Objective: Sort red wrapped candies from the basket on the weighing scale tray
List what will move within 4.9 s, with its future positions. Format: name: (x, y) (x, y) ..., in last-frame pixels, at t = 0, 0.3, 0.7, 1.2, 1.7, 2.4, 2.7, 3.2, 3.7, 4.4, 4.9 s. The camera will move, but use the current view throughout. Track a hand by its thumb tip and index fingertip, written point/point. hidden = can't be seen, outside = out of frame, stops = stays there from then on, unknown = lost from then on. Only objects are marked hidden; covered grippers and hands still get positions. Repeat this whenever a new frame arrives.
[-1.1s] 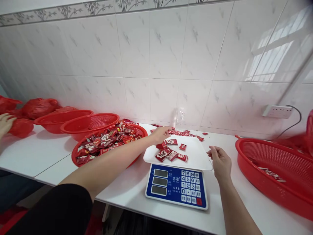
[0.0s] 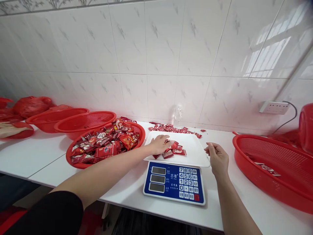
handful of red wrapped candies: (168, 153) (174, 150) (179, 148) (173, 139) (169, 137) (185, 142) (188, 145) (189, 146) (182, 142) (152, 136) (151, 129)
small red wrapped candies: (180, 152) (182, 153) (184, 153) (184, 150) (184, 150) (196, 150) (196, 150) (200, 150) (198, 150) (196, 148) hidden
dark red wrapped candy: (184, 141) (184, 141) (184, 141) (184, 141) (184, 141) hidden hidden hidden (170, 152) (167, 143) (165, 143)
left hand: (174, 142)/(170, 138) (175, 158)/(179, 143) (188, 153)/(182, 141) (182, 142)/(176, 141) (178, 128)/(171, 131) (197, 148)/(191, 138) (197, 155)/(194, 139) (197, 154)/(194, 145) (183, 145)/(191, 142) (153, 129)/(153, 128) (153, 125)/(150, 123)
right hand: (209, 144)/(207, 145) (208, 143)/(206, 146) (208, 144)/(205, 146) (208, 143)/(205, 145) (208, 144)/(205, 146) (210, 142)/(206, 144) (210, 142)/(206, 143) (197, 150)/(198, 142) (197, 152)/(197, 145) (196, 152)/(196, 144) (165, 149)/(169, 138)

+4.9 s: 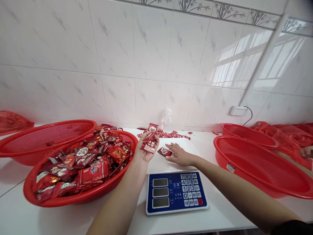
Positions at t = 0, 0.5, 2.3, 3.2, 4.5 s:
handful of red wrapped candies: (150, 139) (151, 135) (165, 130) (168, 138) (254, 171)
left hand: (151, 134)/(149, 132) (153, 129)/(152, 128) (162, 130)/(163, 125) (152, 129)/(154, 126) (145, 134)/(143, 128)
right hand: (165, 159)/(166, 145) (159, 149)/(161, 152) (163, 134)/(162, 138) (169, 130)/(167, 130) (218, 146)/(219, 140)

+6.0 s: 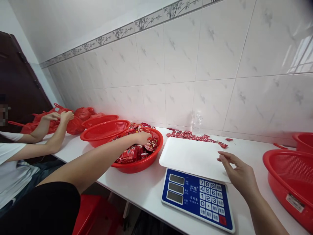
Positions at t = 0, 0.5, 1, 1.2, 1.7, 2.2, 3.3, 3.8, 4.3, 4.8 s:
large red snack packet: hidden hidden hidden hidden (163, 129) (193, 157) stops
dark red candy packet: hidden hidden hidden hidden (165, 120) (193, 135) (212, 154) (212, 156) (214, 154) (214, 153)
right hand: (221, 158)/(219, 153) (221, 158)/(219, 154) (221, 158)/(220, 154) (222, 157)/(224, 150) (223, 162)/(241, 147) (226, 160)/(237, 146) (214, 161)/(216, 155) stops

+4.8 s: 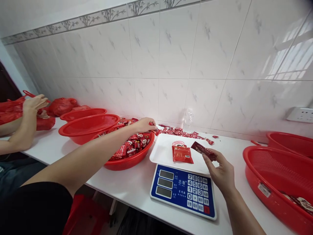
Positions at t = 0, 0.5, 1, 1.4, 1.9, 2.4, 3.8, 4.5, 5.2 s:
large red snack packet: (182, 153) (182, 153) (182, 153) (191, 155) (195, 156) (194, 151) (176, 155) (172, 165) (157, 131)
dark red candy packet: (202, 150) (203, 148) (192, 155) (200, 149) (196, 147) hidden hidden hidden hidden
small red wrapped candy: (155, 129) (160, 148) hidden hidden hidden (176, 156) hidden hidden hidden
left hand: (158, 129)/(155, 130) (190, 149)/(185, 138) (180, 147)/(176, 141) (193, 148)/(190, 138) (198, 155)/(195, 141) (201, 159)/(197, 144) (183, 160)/(183, 141) (180, 163)/(180, 146) (158, 130)/(153, 119)
right hand: (204, 156)/(206, 150) (205, 154)/(205, 147) (198, 157)/(195, 153) (203, 154)/(197, 147) (207, 152)/(203, 145) (208, 151)/(204, 146) (207, 153)/(203, 148) (207, 153)/(204, 148) (207, 157)/(206, 151)

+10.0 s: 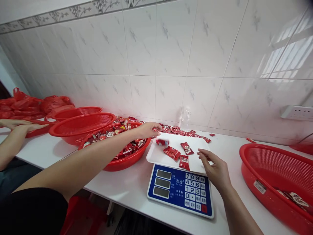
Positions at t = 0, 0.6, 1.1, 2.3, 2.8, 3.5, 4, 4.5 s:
bunch of red candy packets: (179, 155) (179, 155) (181, 152) (166, 147) (166, 150) (172, 153) stops
red candy with gold label: (162, 142) (165, 145) (167, 147) (162, 146) (163, 150) (172, 151) (168, 150) (169, 148)
left hand: (160, 134)/(162, 132) (177, 148)/(173, 139) (157, 136)/(159, 130) (152, 152)/(156, 149) stops
right hand: (200, 155)/(198, 150) (200, 154)/(197, 150) (191, 163)/(189, 151) (171, 145)/(177, 137) (173, 156)/(167, 145) (172, 152)/(175, 141) (165, 151)/(168, 140) (166, 150)/(169, 143)

